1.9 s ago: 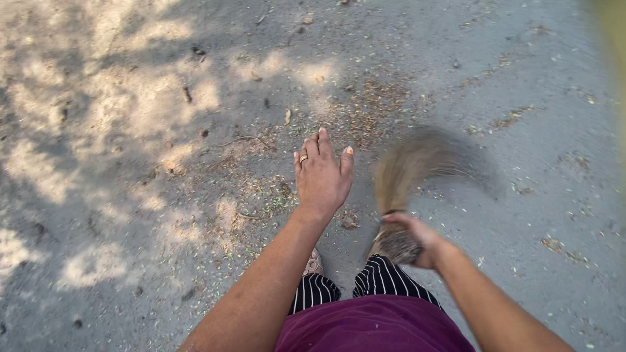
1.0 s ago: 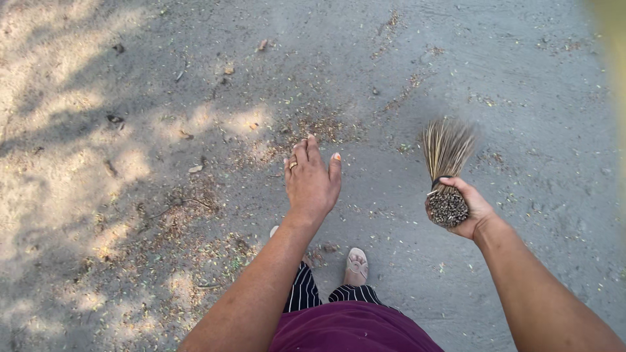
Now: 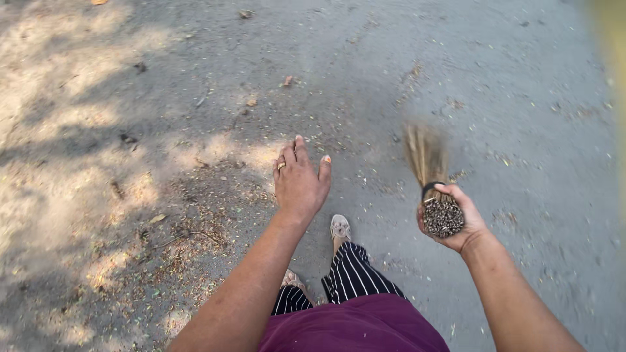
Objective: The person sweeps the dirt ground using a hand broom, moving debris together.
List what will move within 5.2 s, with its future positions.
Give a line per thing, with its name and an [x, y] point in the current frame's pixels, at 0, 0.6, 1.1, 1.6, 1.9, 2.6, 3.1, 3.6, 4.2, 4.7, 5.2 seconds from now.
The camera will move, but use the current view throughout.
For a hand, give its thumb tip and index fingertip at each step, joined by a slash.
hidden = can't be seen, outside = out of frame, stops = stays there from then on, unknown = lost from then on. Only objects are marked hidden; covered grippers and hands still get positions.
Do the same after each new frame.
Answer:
straw hand broom with black band: [432, 179] [316, 161] [345, 123] [130, 248] [110, 244] [48, 190] [291, 90] [259, 57] [284, 28] outside outside
left hand: [326, 160]/[295, 137] [313, 112]/[277, 96] [245, 133]/[205, 125] [101, 243]/[57, 253] [61, 256]/[13, 271] [88, 195]/[38, 203] [194, 83]/[150, 73] [245, 49]/[213, 30] [229, 16]/outside outside outside
right hand: [439, 186]/[432, 193] [347, 166]/[347, 189] [344, 133]/[343, 144] [148, 246]/[158, 265] [145, 266]/[160, 277] [107, 197]/[120, 213] [262, 94]/[257, 102] [288, 60]/[276, 84] [277, 38]/[275, 52] outside outside

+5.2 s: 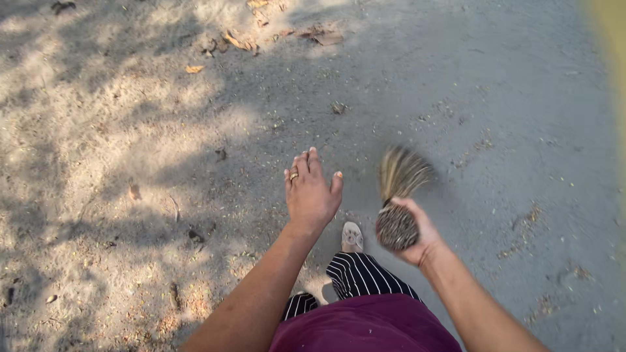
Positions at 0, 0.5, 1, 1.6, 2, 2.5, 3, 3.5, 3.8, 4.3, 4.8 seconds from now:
straw hand broom with black band: [399, 194] [334, 105] [308, 85] outside outside outside outside outside outside outside outside
left hand: [338, 176]/[308, 149] [330, 100]/[300, 79] [262, 56]/[235, 41] outside outside outside outside outside outside outside outside
right hand: [396, 197]/[387, 206] [358, 114]/[342, 138] [303, 97]/[302, 108] [286, 14]/[285, 29] outside outside outside outside outside outside outside

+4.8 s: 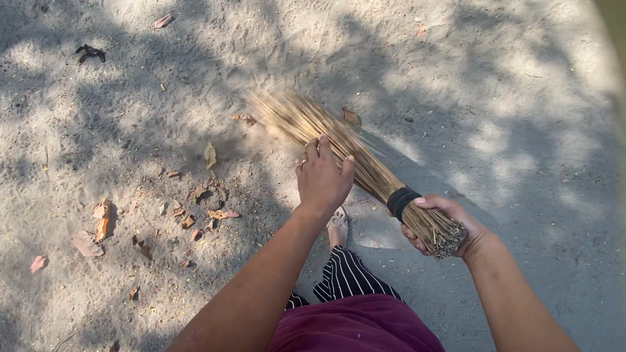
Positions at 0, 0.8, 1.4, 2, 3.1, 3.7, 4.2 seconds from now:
straw hand broom with black band: [367, 172] [296, 129] [112, 189] [49, 200] [175, 273] outside outside
left hand: [349, 161]/[321, 138] [261, 131]/[228, 122] [78, 186]/[51, 191] [25, 212]/outside [108, 293]/[104, 335] outside outside
right hand: [416, 200]/[403, 216] [352, 139]/[346, 163] [145, 181]/[156, 203] [79, 190]/[104, 206] [177, 247]/[208, 238] outside/[185, 343] outside

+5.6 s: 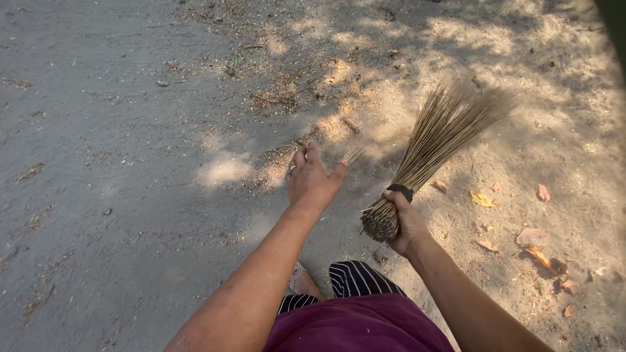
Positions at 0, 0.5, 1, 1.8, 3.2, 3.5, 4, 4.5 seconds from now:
straw hand broom with black band: [421, 164] [283, 180] [373, 63] [357, 28] outside outside outside outside
left hand: [343, 166]/[308, 141] [307, 113]/[277, 99] [319, 59]/[293, 47] [313, 21]/[292, 12] outside outside outside outside
right hand: [386, 195]/[381, 199] [300, 170]/[290, 193] [349, 97]/[347, 107] [338, 45]/[336, 61] outside outside outside outside

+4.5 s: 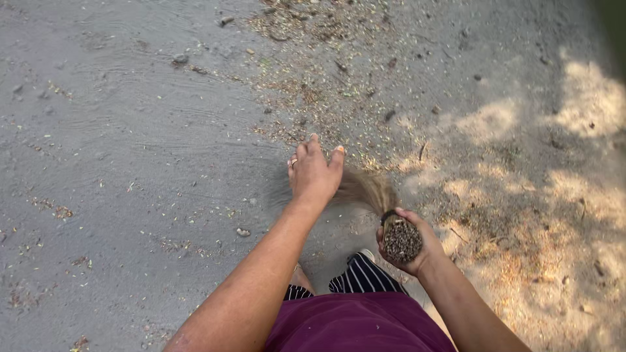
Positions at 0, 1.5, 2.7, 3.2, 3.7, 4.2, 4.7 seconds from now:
straw hand broom with black band: [381, 200] [310, 135] [315, 16] outside outside outside outside
left hand: [339, 151]/[309, 135] [297, 87]/[266, 83] outside outside outside outside outside
right hand: [394, 212]/[384, 221] [333, 128]/[322, 145] [300, 27]/[298, 37] outside outside outside outside

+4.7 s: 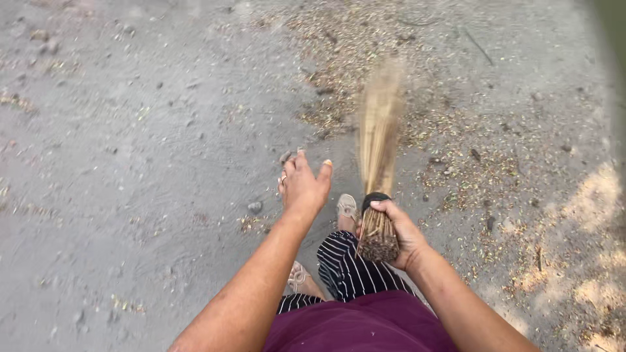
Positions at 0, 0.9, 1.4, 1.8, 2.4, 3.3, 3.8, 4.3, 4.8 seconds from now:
straw hand broom with black band: [379, 168] [431, 70] [404, 70] [345, 8] outside outside outside outside outside
left hand: [329, 164]/[297, 151] [388, 68]/[361, 56] [368, 26]/[344, 16] outside outside outside outside outside outside
right hand: [375, 200]/[362, 208] [424, 101]/[409, 114] [405, 84]/[397, 95] [335, 35]/[326, 51] outside/[349, 12] outside outside outside outside

